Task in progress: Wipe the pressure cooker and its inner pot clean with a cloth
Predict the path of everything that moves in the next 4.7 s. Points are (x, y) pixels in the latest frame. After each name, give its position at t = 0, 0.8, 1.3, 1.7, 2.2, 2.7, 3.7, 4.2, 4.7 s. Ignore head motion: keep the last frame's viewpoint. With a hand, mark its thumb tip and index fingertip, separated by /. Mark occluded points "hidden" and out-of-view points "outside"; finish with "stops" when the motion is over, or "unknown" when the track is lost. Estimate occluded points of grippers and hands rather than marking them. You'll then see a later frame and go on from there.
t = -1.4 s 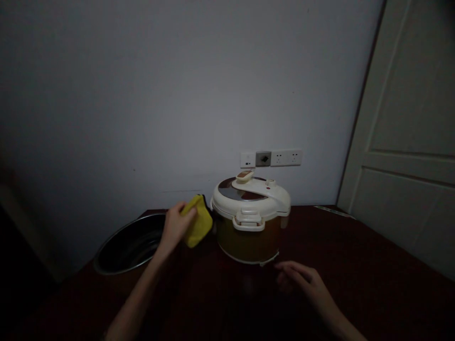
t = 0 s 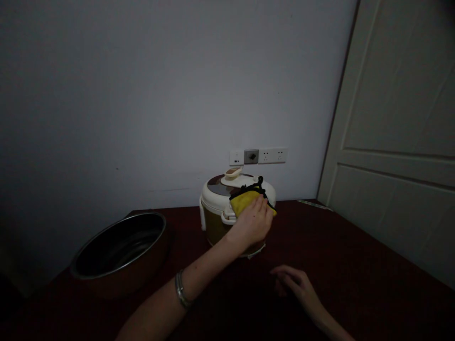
yellow cloth with dark edging: (250, 200) (295, 250) (289, 184) (282, 182) (273, 181) (281, 203) (258, 258) (218, 233) (198, 191)
left hand: (268, 219)/(269, 208) (285, 252)/(290, 246) (205, 190)/(207, 188) (196, 193)/(201, 194) (198, 194)/(206, 197) (198, 193)/(206, 198) (206, 194)/(205, 187) (213, 226)/(216, 219) (202, 190)/(205, 193)
right hand: (278, 272)/(271, 276) (281, 255)/(277, 230) (288, 185)/(288, 182) unknown

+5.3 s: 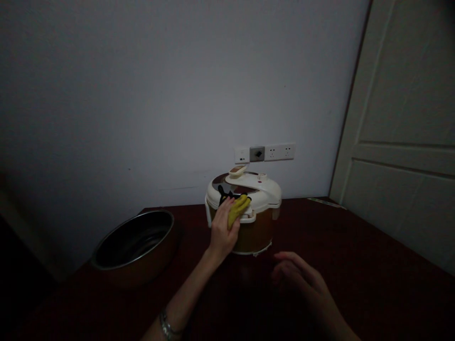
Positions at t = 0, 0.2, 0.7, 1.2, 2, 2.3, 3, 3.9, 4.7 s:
yellow cloth with dark edging: (237, 207) (234, 212) (274, 241) (261, 211) (269, 220) (263, 224) (259, 225) (274, 231) (252, 221)
left hand: (237, 219)/(238, 202) (233, 227)/(235, 210) (264, 246)/(263, 237) (236, 222)/(227, 223) (237, 221)/(226, 224) (237, 221)/(227, 224) (237, 220)/(226, 224) (225, 223)/(221, 228) (225, 220)/(229, 227)
right hand: (283, 266)/(273, 260) (284, 266)/(276, 260) (274, 245)/(269, 234) (261, 223)/(254, 212) (268, 223)/(265, 226) (266, 233)/(262, 235) (272, 240)/(258, 217) (277, 248)/(266, 227) (246, 237)/(232, 225)

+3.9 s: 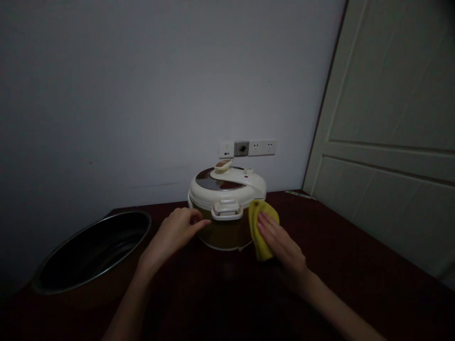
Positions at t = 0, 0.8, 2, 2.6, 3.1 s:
yellow cloth with dark edging: (262, 227) (239, 218) (179, 220) (212, 211) (208, 207)
left hand: (210, 222)/(206, 227) (210, 218)/(214, 225) (177, 216)/(169, 215) (217, 232)/(221, 215) (209, 220)/(209, 202)
right hand: (265, 243)/(256, 224) (233, 235)/(218, 223) (266, 247)/(261, 235) (279, 258)/(273, 251) (277, 258)/(271, 253)

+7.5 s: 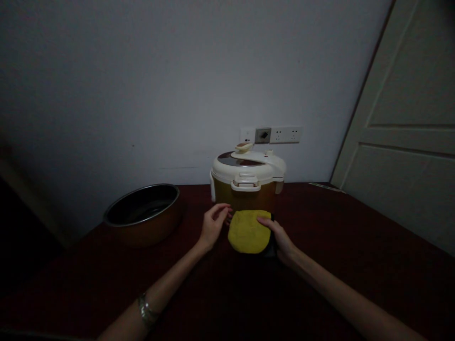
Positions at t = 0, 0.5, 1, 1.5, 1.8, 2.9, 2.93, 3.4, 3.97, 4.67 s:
yellow cloth with dark edging: (250, 232) (203, 215) (208, 201) (225, 219) (247, 233) (296, 219) (292, 218) (272, 218) (268, 232) (243, 225)
left hand: (227, 209)/(229, 207) (202, 211)/(207, 208) (208, 196)/(212, 192) (220, 211)/(222, 209) (242, 221)/(245, 222) (229, 218)/(223, 214) (228, 218)/(221, 213) (226, 219)/(216, 211) (227, 219)/(217, 211) unknown
right hand: (257, 219)/(250, 218) (268, 231)/(261, 228) (274, 235)/(270, 235) (273, 238)/(267, 238) (274, 237)/(268, 236) (300, 219)/(296, 210) (298, 218)/(294, 208) (271, 230)/(269, 214) (273, 235)/(265, 221) (251, 237)/(239, 223)

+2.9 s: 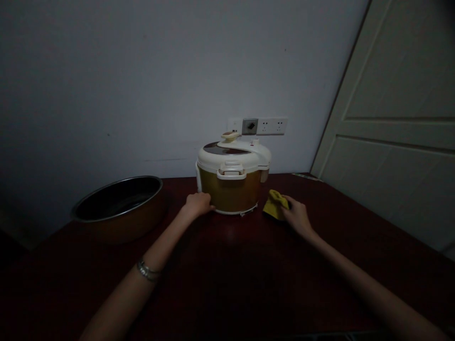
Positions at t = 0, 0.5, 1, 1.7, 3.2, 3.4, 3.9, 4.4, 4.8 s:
yellow cloth with dark edging: (276, 206) (257, 207) (253, 220) (229, 214) (255, 188) (256, 188) (257, 176) (256, 180) (256, 183)
right hand: (282, 205)/(278, 196) (256, 218)/(255, 203) (258, 223)/(251, 210) (236, 225)/(225, 212) (253, 203)/(242, 195) (256, 202)/(249, 189) (254, 190)/(253, 170) (253, 194)/(251, 173) (252, 197)/(249, 176)

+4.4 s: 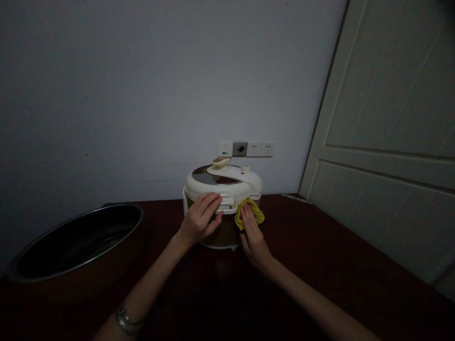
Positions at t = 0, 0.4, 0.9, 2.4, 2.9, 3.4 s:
yellow cloth with dark edging: (249, 213) (248, 216) (247, 216) (228, 189) hidden hidden
left hand: (220, 214)/(227, 199) (220, 214)/(225, 199) (220, 214)/(225, 199) (176, 187)/(184, 188) (165, 173)/(174, 174) (222, 133)/(223, 138)
right hand: (246, 228)/(243, 207) (244, 231)/(241, 210) (243, 236)/(237, 217) (208, 203)/(203, 189) (273, 260)/(261, 248) (251, 238)/(237, 245)

